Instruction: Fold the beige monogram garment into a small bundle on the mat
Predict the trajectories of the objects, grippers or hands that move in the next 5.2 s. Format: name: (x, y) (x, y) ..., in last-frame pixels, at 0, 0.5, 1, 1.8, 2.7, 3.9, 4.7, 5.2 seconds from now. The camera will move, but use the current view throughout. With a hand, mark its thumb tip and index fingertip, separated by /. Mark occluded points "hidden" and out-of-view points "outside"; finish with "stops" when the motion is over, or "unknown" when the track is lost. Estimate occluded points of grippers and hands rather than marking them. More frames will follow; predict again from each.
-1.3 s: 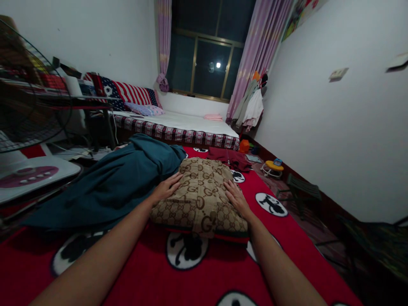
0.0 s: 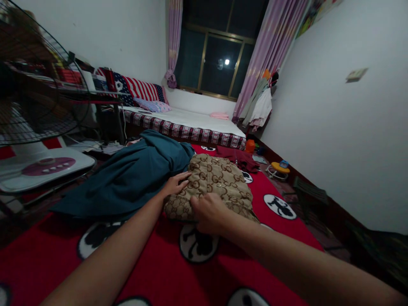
beige monogram garment: (214, 190) (238, 164) (256, 122) (228, 181) (221, 191) (226, 188) (248, 141) (236, 145)
left hand: (192, 182)/(193, 174) (186, 169)/(189, 172) (200, 133)/(221, 134) (236, 205)/(238, 186) (225, 170)/(222, 162) (209, 201)/(205, 182) (237, 119)/(236, 120) (223, 157)/(226, 147)
right hand: (200, 220)/(194, 206) (252, 152)/(253, 150) (283, 118)/(280, 109) (257, 193)/(252, 181) (229, 170)/(231, 163) (249, 206)/(261, 193) (287, 128)/(277, 130) (247, 157)/(250, 152)

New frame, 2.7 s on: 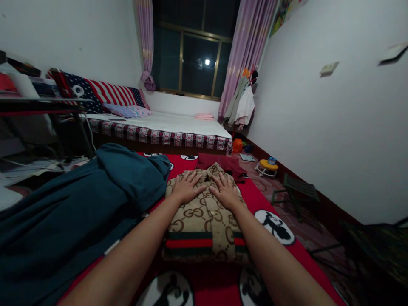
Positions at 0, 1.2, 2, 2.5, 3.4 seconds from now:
beige monogram garment: (204, 212) (206, 214) (226, 154) (218, 151) (217, 158)
left hand: (206, 187)/(202, 176) (182, 241)/(177, 213) (203, 128)/(205, 129) (204, 169)/(207, 156) (209, 166)/(212, 160)
right hand: (210, 187)/(213, 177) (235, 241)/(250, 215) (273, 136)/(260, 139) (231, 166)/(234, 158) (233, 164)/(233, 161)

